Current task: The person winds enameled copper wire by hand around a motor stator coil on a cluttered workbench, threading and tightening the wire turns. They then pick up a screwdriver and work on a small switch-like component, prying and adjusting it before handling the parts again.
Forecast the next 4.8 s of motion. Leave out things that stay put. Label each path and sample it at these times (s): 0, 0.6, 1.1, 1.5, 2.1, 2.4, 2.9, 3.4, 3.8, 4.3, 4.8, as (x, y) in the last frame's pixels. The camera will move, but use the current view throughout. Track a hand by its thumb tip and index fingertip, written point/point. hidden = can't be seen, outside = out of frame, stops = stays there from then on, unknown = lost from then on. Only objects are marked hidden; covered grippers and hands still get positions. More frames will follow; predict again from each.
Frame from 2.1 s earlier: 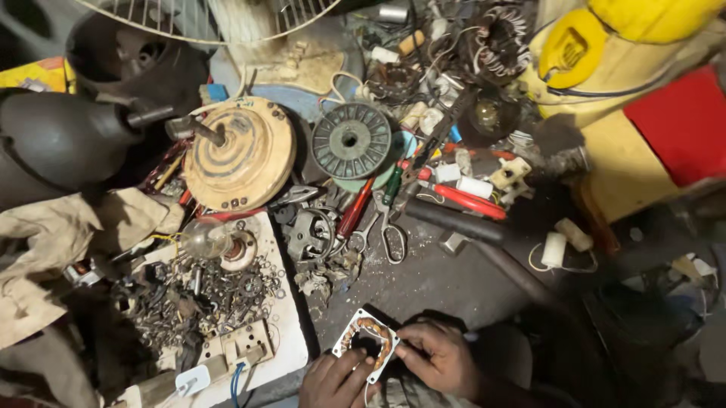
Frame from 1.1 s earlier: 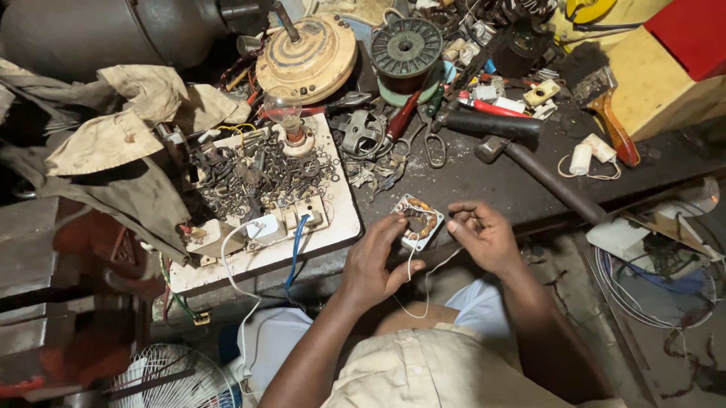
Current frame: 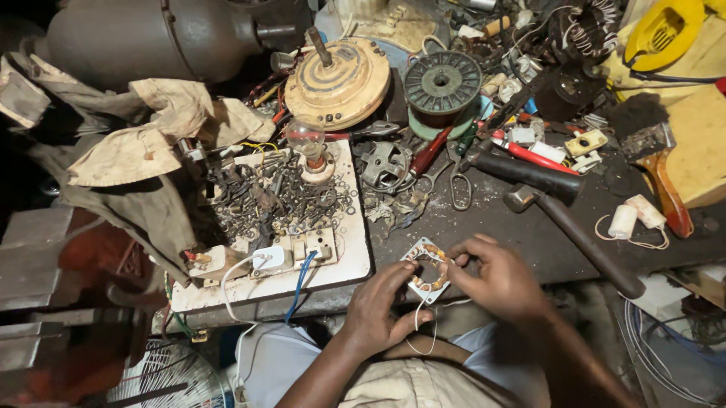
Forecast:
square motor stator with copper windings: (428, 270) (427, 272) (421, 272) (417, 274) (420, 267) (423, 263) (430, 268) (433, 299) (436, 289) (433, 276) (432, 277)
left hand: (430, 318)/(408, 266) (430, 319)/(411, 267) (426, 317)/(406, 267) (424, 312)/(408, 269) (425, 305)/(408, 266) (424, 305)/(408, 265) (434, 312)/(421, 272) (430, 321)/(424, 304) (434, 311)/(426, 291) (435, 299)/(424, 273) (436, 302)/(426, 272)
right hand: (449, 269)/(452, 260) (441, 264)/(450, 257) (433, 226)/(438, 225) (435, 225)/(441, 219) (436, 229)/(444, 213) (439, 228)/(446, 212) (509, 248)/(516, 238) (485, 271)/(491, 262) (475, 272)/(485, 264) (469, 263)/(478, 257) (471, 270)/(481, 261)

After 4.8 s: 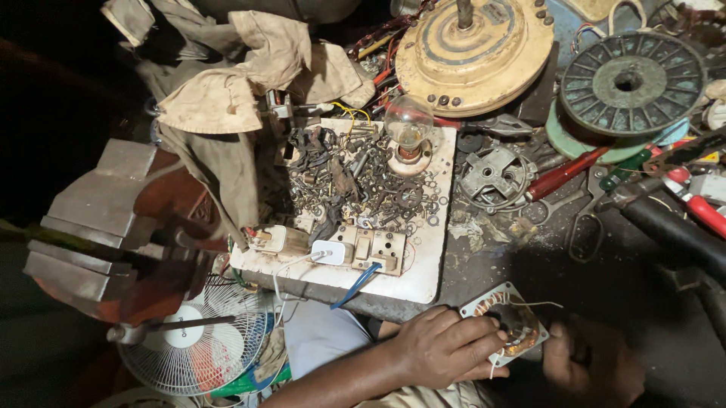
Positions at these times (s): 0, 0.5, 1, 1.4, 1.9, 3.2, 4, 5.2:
left hand: (501, 374)/(502, 338) (500, 372)/(500, 335) (502, 367)/(500, 333) (500, 368)/(500, 332) (489, 362)/(495, 329) (331, 189)/(342, 171) (287, 144)/(291, 146) outside
right hand: (557, 332)/(576, 327) (554, 330)/(569, 323) (559, 316)/(574, 309) (557, 320)/(572, 314) (553, 313)/(570, 305) (549, 305)/(559, 303) (548, 307)/(558, 305) (507, 301)/(516, 294)

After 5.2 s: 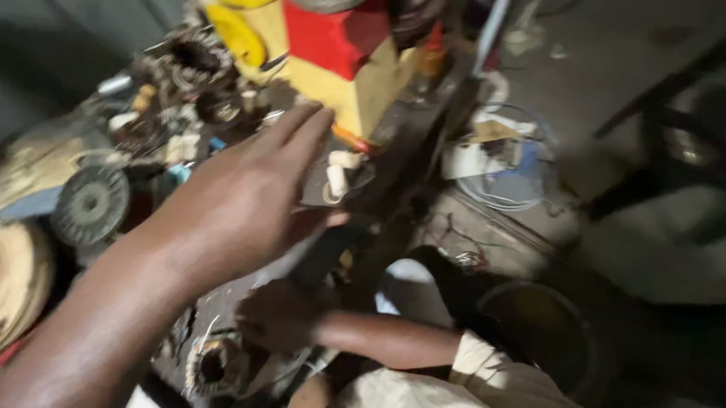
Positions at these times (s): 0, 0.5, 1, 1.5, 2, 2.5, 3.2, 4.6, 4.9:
thin white sleeved wire: (346, 370) (346, 370) (346, 370) hidden hidden hidden hidden (332, 364) (356, 344)
hammer with dark wooden handle: (150, 285) (150, 285) (150, 285) (150, 285) (150, 285) (150, 285) (150, 285) (150, 285) (305, 228)
left hand: (326, 228)/(306, 112) outside outside/(203, 404) (244, 397)/(209, 399) (236, 391)/(203, 395) (235, 387)/(199, 389) (223, 387)/(192, 394) (232, 398)/(187, 394) (232, 399)/(187, 396)
right hand: (237, 331)/(244, 318) (253, 314)/(252, 307) (281, 300)/(281, 291) (291, 288)/(292, 281) (291, 286)/(291, 279) (288, 284)/(288, 278) (280, 287)/(279, 282) (305, 278)/(310, 274) (349, 242)/(358, 211)

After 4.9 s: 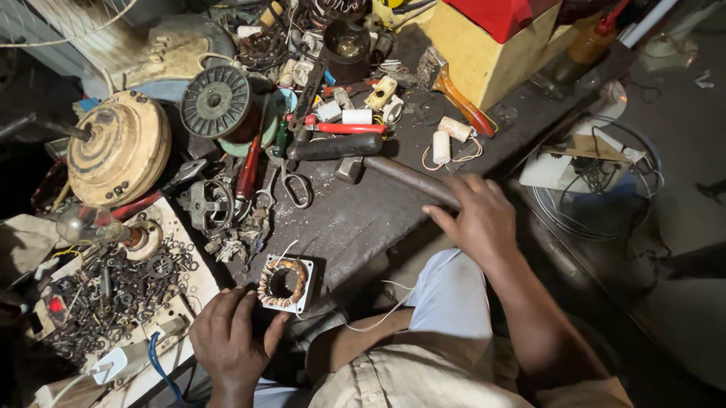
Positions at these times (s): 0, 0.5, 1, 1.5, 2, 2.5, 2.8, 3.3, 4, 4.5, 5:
thin white sleeved wire: (397, 306) (408, 261) (432, 241) (338, 275) stops
hammer with dark wooden handle: (403, 178) (395, 162) (390, 114) (398, 111) stops
grey metal motor end cover: (208, 206) (208, 206) (208, 206) (208, 206) (208, 206) (208, 206) (208, 206) (209, 201) (251, 152) (270, 136) (270, 136)
spoked metal motor end cover: hidden hidden hidden hidden hidden hidden hidden hidden (203, 201) (209, 201) (206, 161)
crumpled grey paper scraps: (236, 244) (236, 244) (236, 244) (236, 244) (233, 237) (223, 136) (211, 170) hidden hidden hidden hidden
left hand: (284, 311)/(251, 293) (288, 310)/(252, 294) (289, 312)/(251, 294) (287, 310)/(249, 294) (282, 312)/(242, 296) (277, 316)/(242, 300) (273, 321)/(245, 298) (276, 322)/(247, 299) (269, 317)/(243, 299) (278, 312)/(243, 300) (278, 315)/(244, 301)
right hand: (428, 208)/(447, 181) (421, 178)/(430, 153) (425, 104)/(428, 78) (341, 193)/(342, 173) (255, 255)/(242, 223) (245, 158)/(251, 147) (237, 185)/(227, 159) (228, 228)/(192, 170) (250, 197)/(229, 142) (232, 228)/(215, 182) (229, 186)/(196, 142)

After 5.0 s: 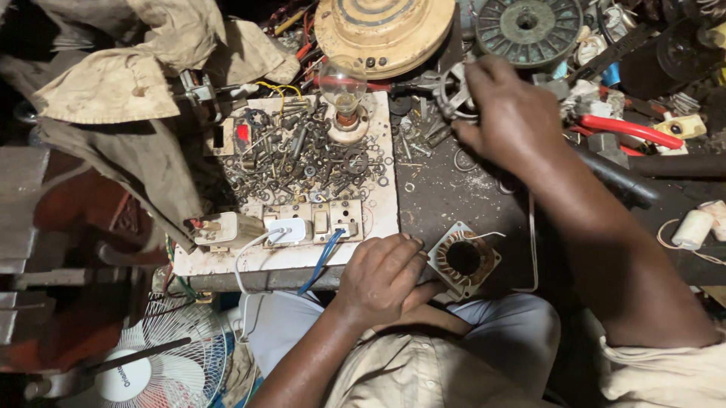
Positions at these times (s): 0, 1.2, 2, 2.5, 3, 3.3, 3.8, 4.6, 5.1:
thin white sleeved wire: (534, 278) (534, 278) (534, 278) (534, 278) (534, 278) (534, 278) (534, 278) (475, 334) (456, 373)
spoked metal motor end cover: (458, 93) (465, 121) stops
left hand: (436, 288)/(421, 256) (442, 288)/(423, 259) (346, 102)/(304, 24) (346, 108)/(327, 32) (350, 109)/(328, 29) (349, 121)/(326, 31) (461, 343)/(470, 288) (438, 341)/(436, 312) (442, 329)/(456, 307)
right hand: (458, 131)/(470, 68) (534, 226)/(550, 217) (529, 230)/(543, 224) (529, 230)/(543, 224) (529, 232)/(543, 224) (529, 231)/(543, 224) (529, 233)/(543, 227) (485, 313)/(495, 305) (457, 314)/(465, 315)

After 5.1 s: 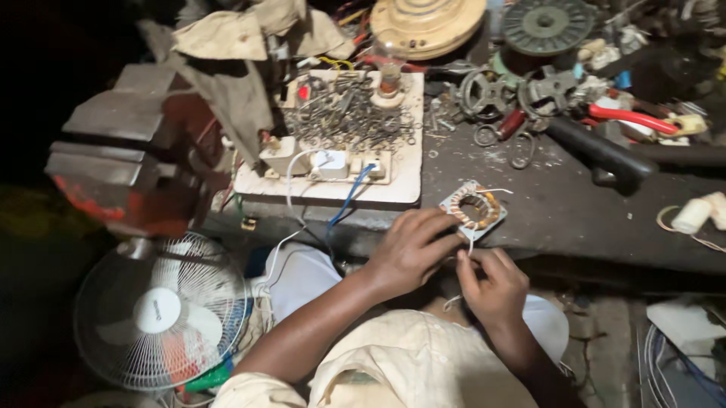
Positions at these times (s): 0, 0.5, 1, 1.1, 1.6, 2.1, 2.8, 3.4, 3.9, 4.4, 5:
thin white sleeved wire: (454, 299) (459, 284) (462, 256) (462, 258) (458, 259) (449, 256) (451, 265) (456, 256) (464, 262) (457, 268) hidden
left hand: (445, 258)/(459, 235) (457, 267)/(472, 249) (460, 294)/(469, 283) (460, 300)/(474, 287) (455, 303)/(468, 291) (440, 292)/(455, 277) (446, 265)/(448, 254) (447, 252)/(444, 246) (449, 259)/(445, 251) (441, 257)/(441, 254) (446, 226)/(450, 218)
right hand: (461, 254)/(468, 256) (458, 288)/(463, 287) (476, 301)/(476, 266) (479, 307)/(469, 266) (477, 303)/(468, 248) (459, 305)/(469, 250) (458, 287)/(457, 280) (467, 289)/(467, 278) (473, 289)/(474, 281) (464, 292)/(468, 286) (634, 253)/(688, 247)

